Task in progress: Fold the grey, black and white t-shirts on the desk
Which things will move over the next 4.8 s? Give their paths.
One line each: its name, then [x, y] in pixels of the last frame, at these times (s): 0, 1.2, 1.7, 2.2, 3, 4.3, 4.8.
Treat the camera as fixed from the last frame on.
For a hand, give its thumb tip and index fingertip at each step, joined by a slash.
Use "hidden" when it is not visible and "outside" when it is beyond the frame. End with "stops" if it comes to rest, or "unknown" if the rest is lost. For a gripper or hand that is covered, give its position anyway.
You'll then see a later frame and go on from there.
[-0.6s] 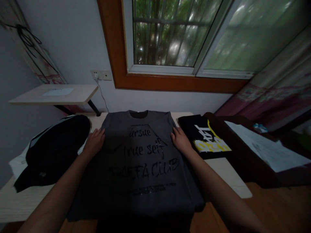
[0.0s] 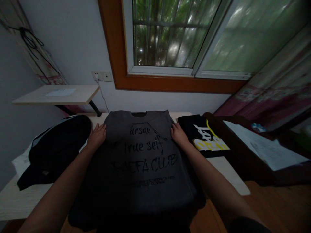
left hand: [105, 131]/[106, 126] [113, 133]/[115, 126] [105, 149]/[108, 141] [104, 138]/[105, 130] [106, 129]/[106, 124] [104, 141]/[108, 134] [100, 147]/[102, 138]
right hand: [172, 129]/[172, 124] [174, 132]/[171, 126] [181, 146]/[177, 140] [174, 134]/[174, 128] [171, 127]/[171, 122] [175, 137]/[173, 131] [177, 143]/[175, 136]

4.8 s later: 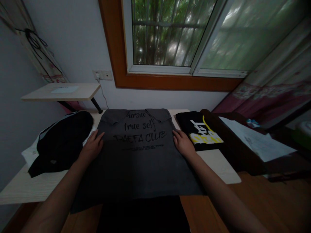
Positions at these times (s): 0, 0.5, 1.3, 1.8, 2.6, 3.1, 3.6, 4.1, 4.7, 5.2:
left hand: [102, 141]/[103, 133] [105, 133]/[104, 127] [105, 123]/[105, 121] [105, 119]/[106, 118] [105, 124]/[105, 119] [105, 121]/[105, 117] [106, 131]/[108, 124] [104, 146]/[109, 139] [100, 153]/[102, 152] [99, 153]/[102, 151]
right hand: [174, 137]/[173, 131] [169, 129]/[170, 124] [166, 122]/[168, 120] [167, 118]/[169, 116] [168, 121]/[170, 117] [167, 119]/[169, 115] [173, 128]/[172, 124] [179, 142]/[177, 137] [183, 153]/[182, 143] [188, 161]/[185, 150]

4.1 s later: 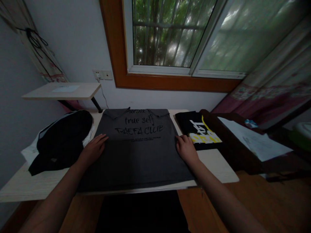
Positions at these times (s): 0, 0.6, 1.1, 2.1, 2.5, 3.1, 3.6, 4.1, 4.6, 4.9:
left hand: [104, 145]/[109, 138] [99, 152]/[102, 151] [99, 152]/[102, 150] [129, 131]/[126, 124] [112, 132]/[110, 126] [108, 133]/[109, 128] [108, 135]/[110, 129] [112, 137]/[115, 131] stops
right hand: [178, 142]/[176, 136] [182, 152]/[181, 142] [187, 160]/[184, 149] [144, 131]/[146, 126] [166, 130]/[167, 125] [170, 131]/[170, 126] [171, 131]/[170, 127] [168, 133]/[166, 128] [140, 133]/[140, 125] [135, 142]/[133, 134]

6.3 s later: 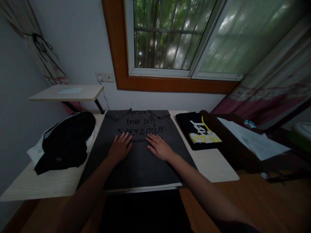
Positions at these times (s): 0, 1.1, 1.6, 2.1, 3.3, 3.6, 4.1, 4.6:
grey t-shirt with black lettering: [138, 148] [138, 148] [138, 148] [139, 147] [136, 148] [126, 148] [119, 148] [120, 147]
left hand: [131, 144]/[132, 137] [112, 146]/[112, 138] [112, 146]/[112, 139] [112, 146]/[112, 139] [106, 146]/[108, 140] [105, 146]/[109, 140] [99, 149]/[105, 139] [100, 149]/[105, 139]
right hand: [149, 147]/[146, 139] [176, 141]/[174, 137] [180, 141]/[179, 136] [180, 141]/[183, 135] [176, 135]/[176, 127] [149, 119]/[149, 111] [122, 136]/[121, 134] [142, 133]/[145, 124]

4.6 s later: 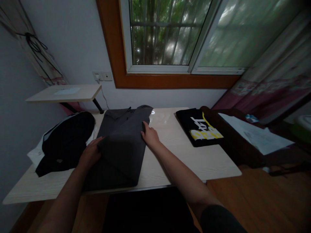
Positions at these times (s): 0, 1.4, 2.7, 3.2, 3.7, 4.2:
grey t-shirt with black lettering: [121, 146] [130, 148] [134, 148] stops
left hand: [100, 149]/[105, 139] [106, 152]/[115, 142] [132, 164]/[127, 166] [138, 160]/[132, 166] [143, 120]/[141, 119] [149, 117]/[146, 110]
right hand: [142, 132]/[145, 122] [158, 136]/[156, 131] [145, 131]/[142, 125] [142, 136]/[146, 135] [148, 152]/[143, 133] [151, 161]/[149, 149]

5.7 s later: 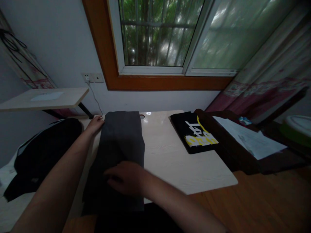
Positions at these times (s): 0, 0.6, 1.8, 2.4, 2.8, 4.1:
grey t-shirt with black lettering: [119, 157] [119, 158] [126, 147] [124, 145] [122, 141] [127, 144]
right hand: [111, 182]/[105, 174] [135, 154]/[137, 140] [142, 136]/[140, 127] [142, 139]/[139, 133] [141, 136]/[139, 129] [156, 156]/[152, 151]

